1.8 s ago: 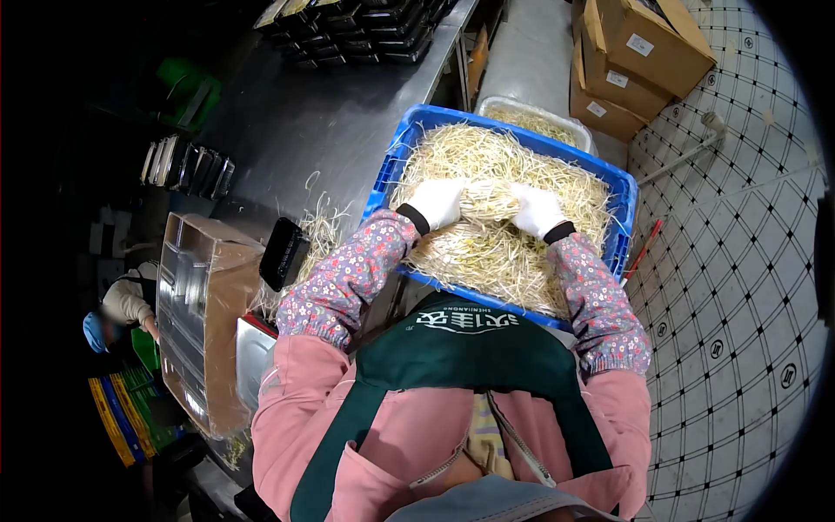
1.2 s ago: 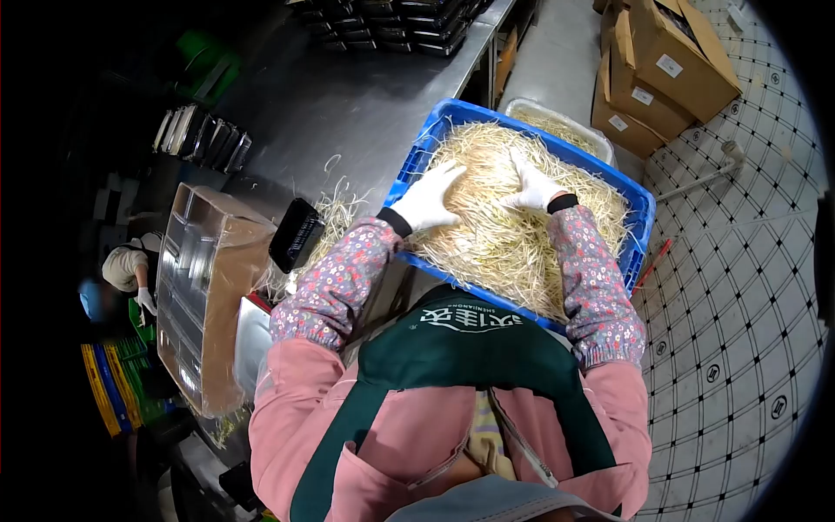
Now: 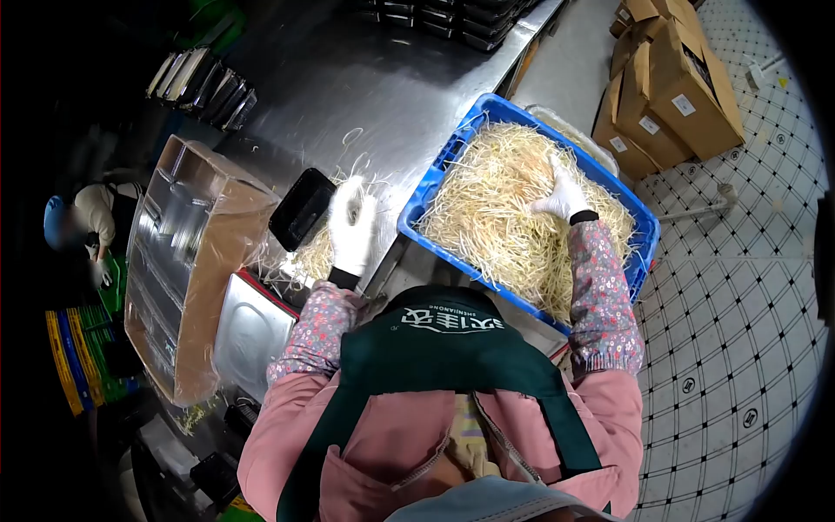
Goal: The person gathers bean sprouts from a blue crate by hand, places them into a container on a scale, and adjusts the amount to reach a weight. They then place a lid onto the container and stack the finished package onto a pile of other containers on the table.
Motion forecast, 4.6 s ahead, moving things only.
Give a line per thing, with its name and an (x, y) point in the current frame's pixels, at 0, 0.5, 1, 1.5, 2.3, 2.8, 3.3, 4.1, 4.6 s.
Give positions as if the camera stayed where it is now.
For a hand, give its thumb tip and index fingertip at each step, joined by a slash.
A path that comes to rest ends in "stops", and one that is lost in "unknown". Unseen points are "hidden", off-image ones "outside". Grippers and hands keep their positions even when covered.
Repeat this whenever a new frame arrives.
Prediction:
black plastic tray: (303, 209) (302, 205) (304, 226) (236, 275) (229, 337) (229, 337) (226, 344) (234, 335) (235, 390)
bunch of bean sprouts: (532, 187) (527, 217) (537, 196) (288, 250) (224, 336) (230, 331) (226, 344) (236, 327) (233, 385)
left hand: (373, 202)/(359, 180) (285, 230)/(276, 239) (268, 250)/(267, 247) (249, 278)/(204, 276) (232, 339)/(210, 329) (235, 337)/(214, 328) (198, 381)/(184, 377) (235, 327)/(223, 319) (239, 392)/(220, 383)
right hand: (532, 208)/(555, 155) (520, 247)/(544, 183) (546, 228)/(554, 170) (317, 249)/(280, 209) (247, 341)/(212, 318) (233, 300)/(234, 294) (275, 230)/(274, 224) (217, 318)/(205, 300) (228, 322)/(210, 316)

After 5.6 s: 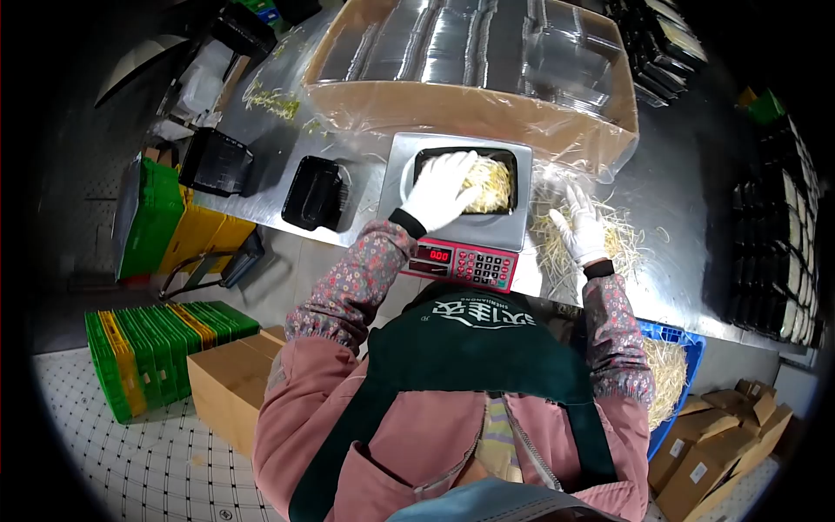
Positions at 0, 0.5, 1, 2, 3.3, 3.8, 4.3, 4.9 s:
black plastic tray: (466, 181) (487, 191) stops
left hand: (476, 192)/(471, 156) (498, 207)/(495, 164) (493, 209)/(498, 168) (359, 126)/(395, 116) (452, 179)/(434, 151) (466, 223)/(455, 179) (454, 199)/(456, 178) (456, 203)/(456, 180)
right hand: (548, 215)/(562, 186) (557, 194)/(565, 196) (492, 189)/(501, 151) (526, 84)/(528, 80) (538, 162)/(532, 169) (543, 196)/(536, 184) (535, 204)/(541, 182) (507, 196)/(510, 190)

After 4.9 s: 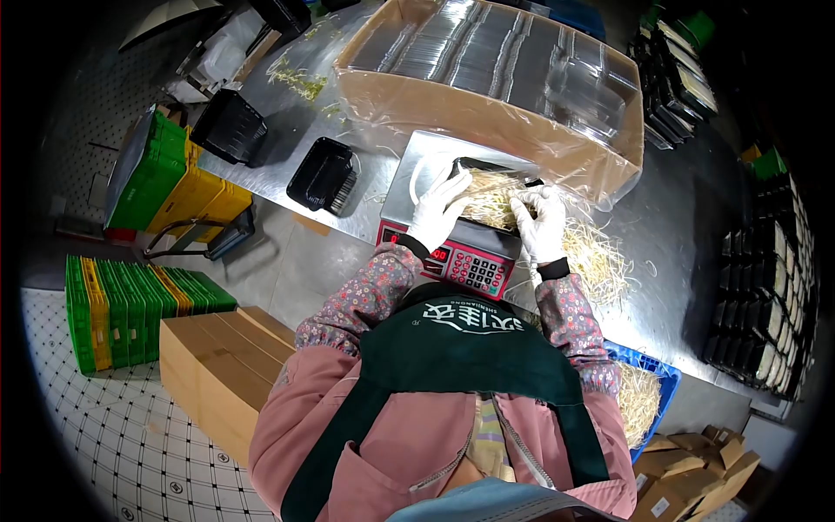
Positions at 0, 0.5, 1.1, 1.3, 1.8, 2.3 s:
black plastic tray: (496, 197) (496, 197) (492, 199) (492, 198) (502, 198) (602, 253)
bunch of bean sprouts: (492, 200) (492, 200) (491, 200) (490, 199) (504, 198) (601, 251)
clear plastic lid: (496, 194) (498, 196) (492, 197) (492, 196) (503, 197) (600, 252)
left hand: (466, 202)/(469, 181) (468, 215)/(470, 182) (461, 166)/(462, 164) (459, 162)/(461, 157) (452, 207)/(448, 204) (527, 225)/(529, 201)
right hand: (516, 203)/(519, 198) (733, 322)/(739, 309) (535, 177)/(537, 184) (537, 176)/(538, 182) (532, 238)/(544, 239) (631, 262)/(635, 258)

